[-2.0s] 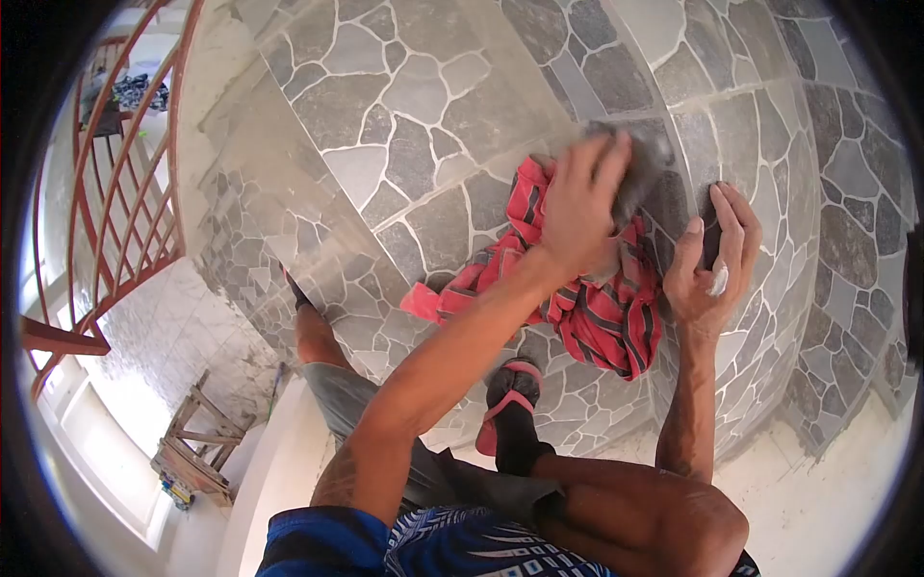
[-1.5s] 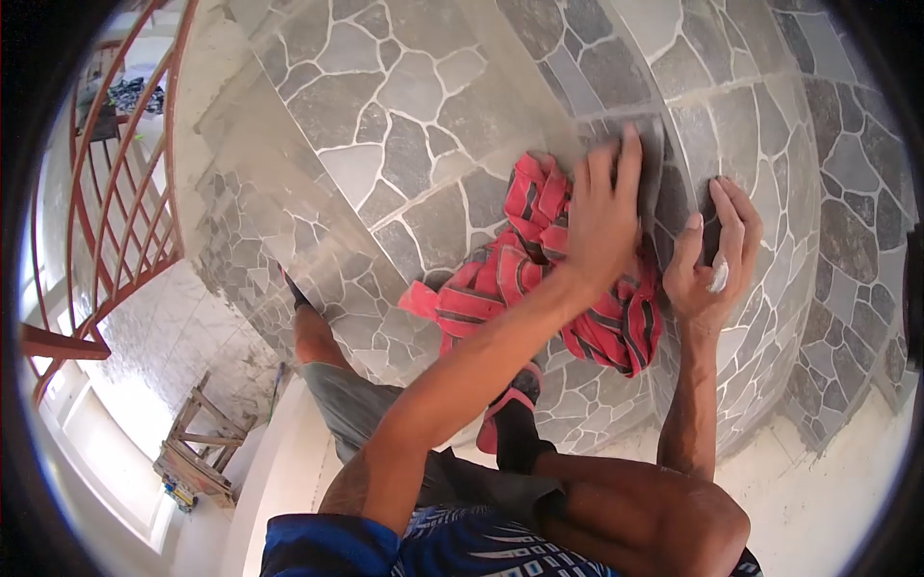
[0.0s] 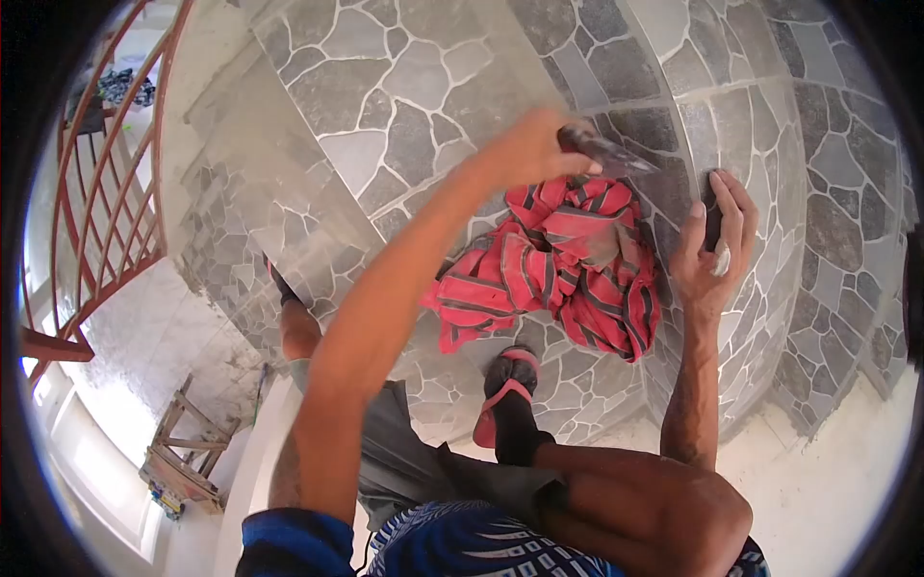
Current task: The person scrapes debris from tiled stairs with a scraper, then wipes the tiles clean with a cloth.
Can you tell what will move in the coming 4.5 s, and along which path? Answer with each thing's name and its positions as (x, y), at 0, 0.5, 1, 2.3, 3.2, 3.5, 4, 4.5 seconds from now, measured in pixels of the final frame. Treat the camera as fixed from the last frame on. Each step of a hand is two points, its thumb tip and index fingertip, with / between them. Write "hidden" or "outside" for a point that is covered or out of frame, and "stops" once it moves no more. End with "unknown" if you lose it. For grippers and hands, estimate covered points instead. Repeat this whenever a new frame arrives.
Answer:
red striped cloth: (556, 267) (556, 267) (561, 285) (471, 219) (536, 159) (524, 167) (516, 166) (517, 162)
flat metal scraper: (609, 153) (700, 179) (728, 155) (733, 161) (745, 162) (744, 161) (739, 163) (748, 163)
left hand: (593, 168)/(589, 153) (547, 173)/(524, 143) (556, 257)/(545, 240) (474, 244)/(449, 255) (668, 167)/(650, 129) (664, 182)/(639, 141) (654, 179)/(644, 139) (642, 192)/(634, 136)
right hand: (700, 208)/(718, 178) (731, 216)/(734, 204) (765, 194)/(762, 186) (770, 199)/(763, 191) (783, 205)/(771, 190) (783, 209)/(769, 190) (771, 203)/(769, 199) (786, 209)/(776, 195)

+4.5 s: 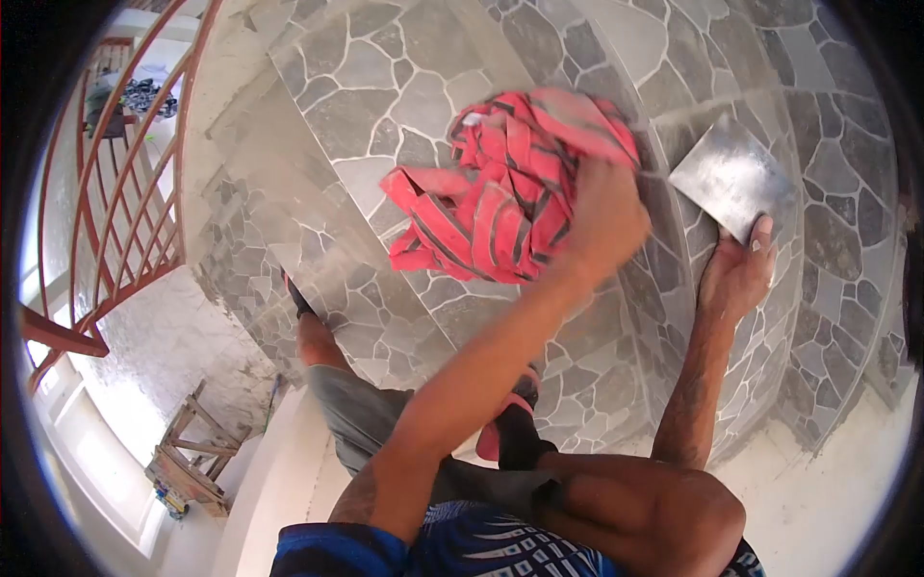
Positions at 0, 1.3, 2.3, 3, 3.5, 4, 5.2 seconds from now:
red striped cloth: (508, 188) (507, 186) (521, 222) (326, 57) (507, 185) (328, 33) (365, 126)
left hand: (629, 212)/(621, 158) (631, 206)/(629, 156) (589, 342)/(583, 325) (420, 15)/(418, 13) (563, 313)/(577, 306) (424, 15)/(421, 9) (472, 117)/(468, 70)
right hand: (771, 221)/(762, 207) (771, 216)/(764, 205) (771, 227)/(766, 210) (766, 220)/(762, 212) (768, 218)/(759, 203) (761, 216)/(750, 205) (608, 264)/(627, 229)

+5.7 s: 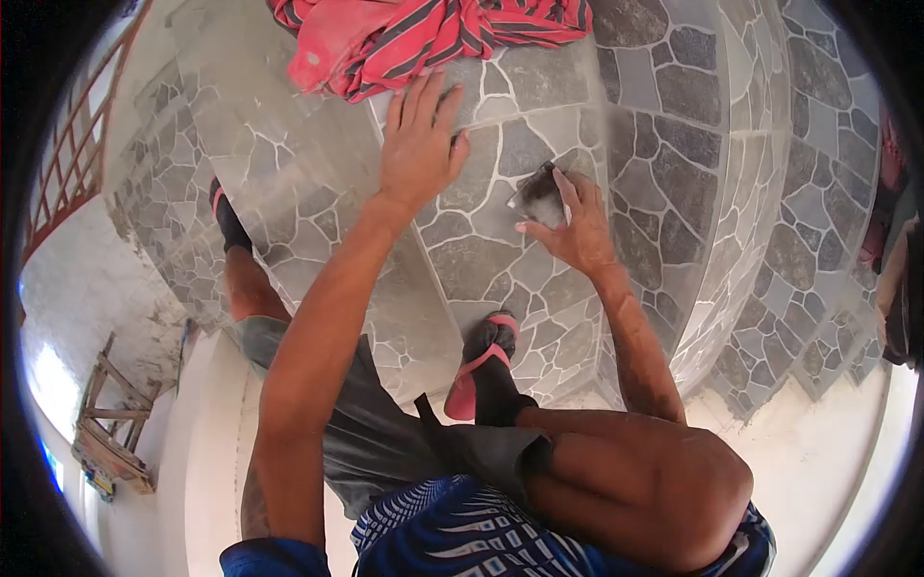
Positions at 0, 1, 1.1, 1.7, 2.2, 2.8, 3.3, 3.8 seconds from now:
flat metal scraper: (543, 196) (549, 194) (550, 195) (554, 189) (553, 186) (557, 187) (559, 184) (536, 183)
left hand: (465, 130)/(461, 88) (461, 130)/(460, 91) (461, 131)/(460, 91) (471, 148)/(484, 105) (473, 158)/(492, 122) (483, 163)/(501, 133) (480, 169)/(501, 140) (482, 187)/(525, 160)
right hand: (530, 227)/(561, 170) (536, 219)/(572, 172) (538, 218)/(573, 174) (541, 217)/(579, 172) (543, 212)/(584, 177) (542, 207)/(591, 181) (542, 200)/(594, 180) (518, 187)/(555, 183)

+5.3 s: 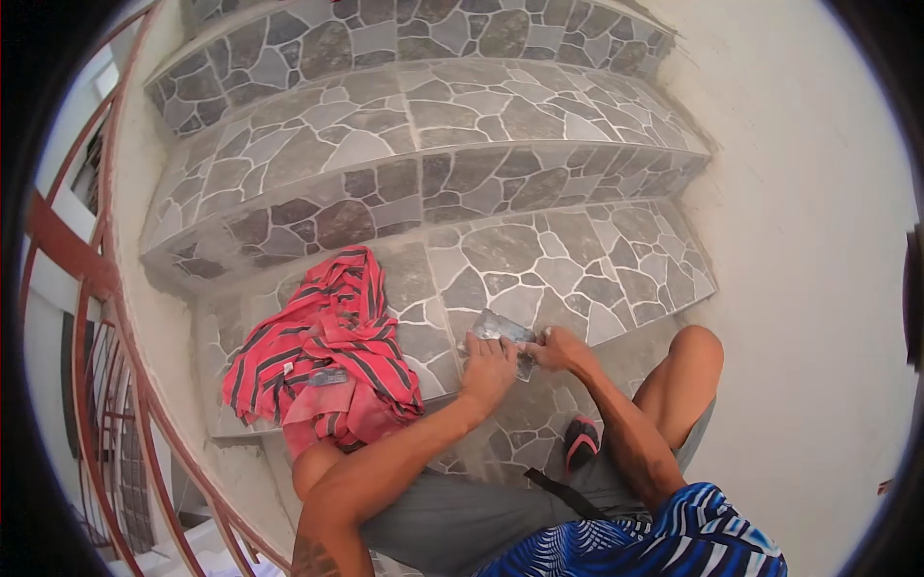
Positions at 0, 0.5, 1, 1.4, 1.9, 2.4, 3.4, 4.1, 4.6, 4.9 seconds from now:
flat metal scraper: (502, 335) (505, 332) (491, 327) (465, 340) (451, 267) (432, 172) (434, 225) (434, 230) (441, 223) (442, 228)
left hand: (504, 361)/(502, 338) (509, 359)/(505, 337) (493, 359)/(480, 335) (414, 368)/(391, 313) (420, 370)/(395, 311) stops
right hand: (521, 349)/(544, 352) (522, 314)/(539, 317) (509, 325)/(511, 308) (472, 346)/(469, 323) (463, 272)/(460, 260) (451, 187)/(437, 172) (439, 222)/(432, 213) (446, 230)/(433, 223) (453, 225)/(440, 218) (454, 234)/(440, 227)

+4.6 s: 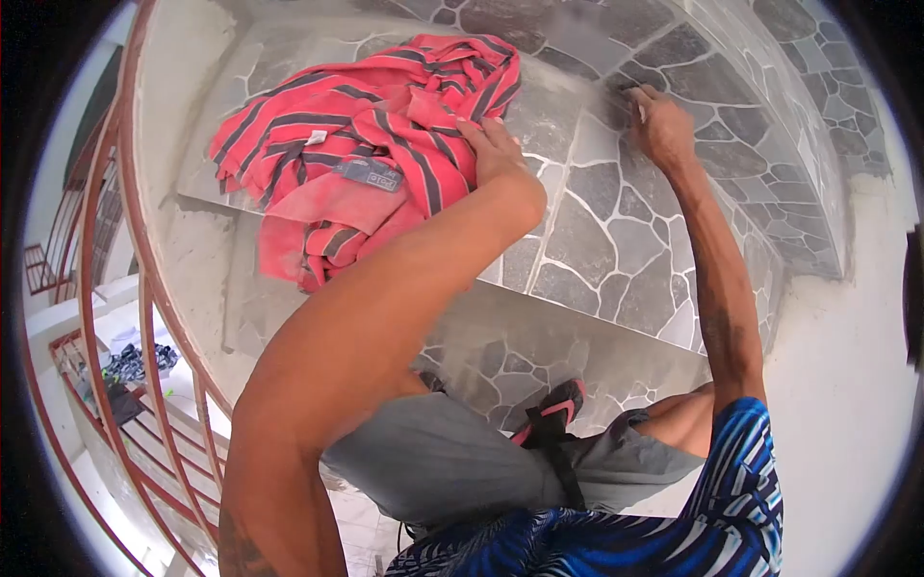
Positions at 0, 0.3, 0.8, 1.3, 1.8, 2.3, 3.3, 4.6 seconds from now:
flat metal scraper: (624, 98) (618, 104) (609, 94) (611, 98) (614, 93) (602, 93) (596, 87) (582, 90)
right hand: (636, 112)/(626, 93) (627, 120)/(616, 102) (618, 111)/(606, 92) (626, 113)/(618, 97) (627, 107)/(619, 90) (612, 107)/(603, 89) (600, 88)/(602, 80) (598, 90)/(593, 82)

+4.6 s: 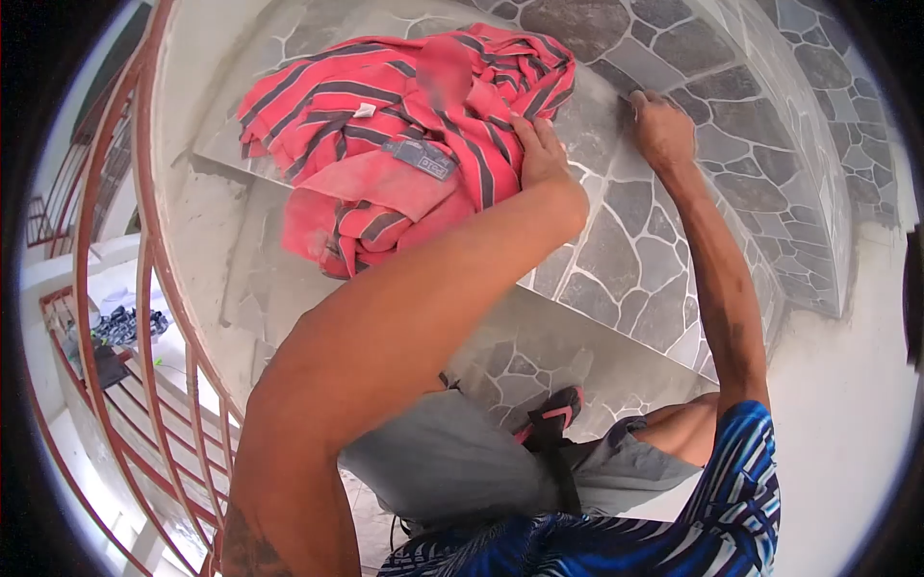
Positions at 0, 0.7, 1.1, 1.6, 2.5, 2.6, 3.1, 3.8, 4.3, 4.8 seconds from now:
red striped cloth: (407, 133) (400, 133) (374, 130) (370, 132) (336, 135) (328, 133) stops
flat metal scraper: (630, 107) (609, 74) (607, 75) (588, 75) (574, 66) (579, 56) (563, 65) (558, 48) (535, 25) (522, 39)
left hand: (525, 243)/(557, 157) (548, 189)/(546, 107) (510, 132)/(514, 71) (502, 132)/(509, 73) (439, 92)/(451, 47) (424, 84)/(434, 40) (423, 85)/(436, 45) (424, 83)/(439, 43) (420, 82)/(432, 38) (425, 89)/(436, 43)
right hand: (645, 110)/(641, 101) (619, 93)/(620, 82) (621, 92)/(616, 75) (597, 85)/(595, 68) (590, 73)/(585, 56) (578, 62)/(572, 47) (582, 72)/(582, 59) (567, 60)/(560, 44) (539, 43)/(548, 25) (528, 43)/(529, 33)

